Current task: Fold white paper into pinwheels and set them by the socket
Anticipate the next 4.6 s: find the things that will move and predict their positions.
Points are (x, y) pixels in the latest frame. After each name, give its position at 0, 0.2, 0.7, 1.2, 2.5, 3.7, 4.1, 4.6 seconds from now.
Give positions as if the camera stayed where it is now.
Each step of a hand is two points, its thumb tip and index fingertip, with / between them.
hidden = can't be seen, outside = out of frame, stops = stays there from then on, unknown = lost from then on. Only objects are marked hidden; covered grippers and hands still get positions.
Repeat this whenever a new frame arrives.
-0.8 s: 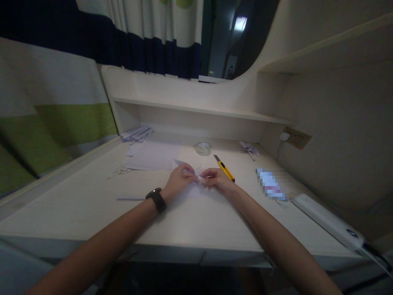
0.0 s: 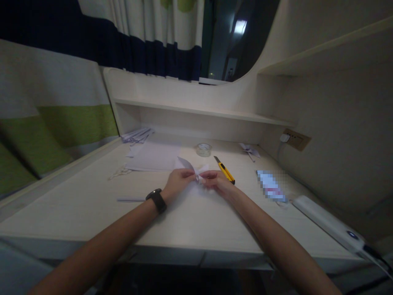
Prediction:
left hand: (197, 177)/(197, 178) (198, 178)/(198, 178) (199, 178)/(198, 178) (200, 177)/(198, 177) (198, 180)/(196, 178) (198, 164)/(198, 163) (195, 169)/(195, 170) (196, 178)/(196, 172)
right hand: (202, 183)/(199, 177) (202, 183)/(200, 177) (202, 183)/(201, 177) (202, 180)/(204, 173) (197, 190)/(197, 178) (202, 188)/(201, 184) stops

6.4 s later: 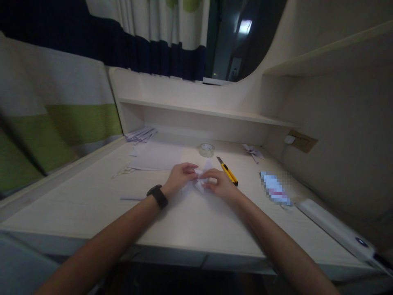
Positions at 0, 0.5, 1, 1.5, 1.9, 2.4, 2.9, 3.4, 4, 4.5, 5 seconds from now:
right hand: (204, 185)/(201, 179) (203, 184)/(201, 179) (203, 184)/(202, 177) (202, 184)/(202, 177) (202, 184)/(202, 178) (203, 184)/(203, 179) (204, 181)/(204, 175) (203, 182)/(202, 174) (202, 181)/(201, 172) (203, 183)/(200, 180) (204, 179)/(205, 172)

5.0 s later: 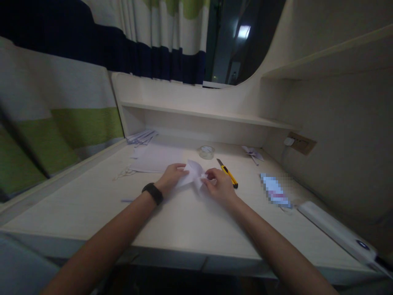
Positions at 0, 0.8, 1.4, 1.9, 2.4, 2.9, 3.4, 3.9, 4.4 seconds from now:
white paper pinwheel: (196, 175) (196, 182) (198, 183) (198, 182) (198, 182) (199, 182) (201, 180) stops
right hand: (204, 181)/(205, 174) (203, 191)/(203, 188) (206, 188)/(203, 184) (207, 187)/(202, 183) (198, 188)/(199, 184) (201, 189)/(201, 182) (202, 185)/(203, 179) (201, 186)/(203, 178) (200, 181)/(201, 173)

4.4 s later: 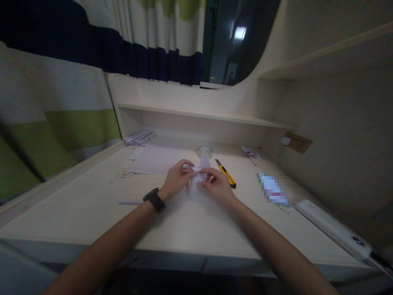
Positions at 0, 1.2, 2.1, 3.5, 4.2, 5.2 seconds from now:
white paper pinwheel: (198, 178) (197, 176) (199, 175) (202, 173) (201, 168) (205, 165)
left hand: (196, 174)/(194, 168) (195, 175)/(194, 165) (196, 177)/(196, 169) (187, 167)/(187, 168) (199, 173)/(205, 171) (199, 172)/(205, 166)
right hand: (198, 182)/(199, 173) (196, 185)/(198, 178) (197, 183)/(202, 179) (211, 168)/(211, 169) (211, 170)/(209, 169) (212, 172)/(209, 169)

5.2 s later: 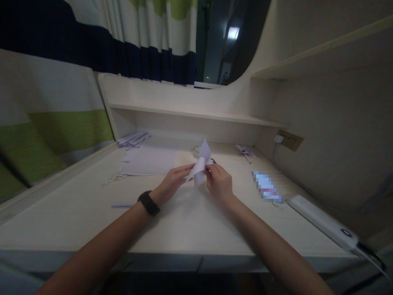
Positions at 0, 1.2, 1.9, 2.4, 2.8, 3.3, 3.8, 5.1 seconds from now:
white paper pinwheel: (200, 165) (201, 164) (202, 164) (202, 164) (203, 165) (201, 167) (195, 171) (198, 173)
left hand: (193, 172)/(200, 166) (196, 176)/(202, 168) (196, 177)/(202, 168) (196, 180)/(202, 170) (196, 185)/(201, 171) (194, 172)/(198, 169) (194, 176)/(193, 179) (195, 175)/(191, 181)
right hand: (207, 171)/(204, 168) (207, 172)/(204, 170) (208, 173)/(204, 171) (207, 173)/(205, 172) (206, 174)/(204, 174) (205, 173)/(202, 173) (200, 176)/(196, 176) (200, 179)/(197, 181)

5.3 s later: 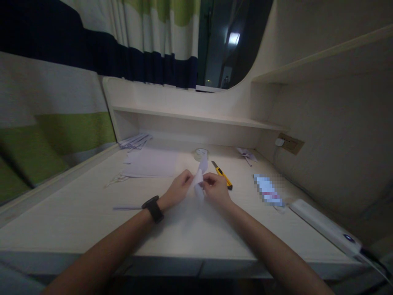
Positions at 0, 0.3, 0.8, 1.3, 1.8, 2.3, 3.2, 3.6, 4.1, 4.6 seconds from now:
white paper pinwheel: (199, 177) (198, 174) (200, 176) (200, 177) (200, 182) (200, 174) (195, 170) (195, 170) (193, 174) (190, 178)
left hand: (196, 177)/(192, 183) (193, 175)/(191, 181) (195, 175)/(193, 180) (194, 173)/(192, 180) (194, 176)/(193, 181) (192, 172)/(194, 177) (189, 179)/(192, 180) (189, 180)/(192, 182) (187, 178)/(189, 179) (191, 179)/(190, 179)
right hand: (202, 182)/(199, 183) (202, 180)/(198, 181) (202, 180)/(200, 181) (202, 180)/(199, 179) (202, 179)/(201, 179) (200, 178)/(201, 175) (198, 178)/(196, 176) (201, 177)/(196, 176) (198, 182)/(192, 182) (193, 187)/(189, 188)

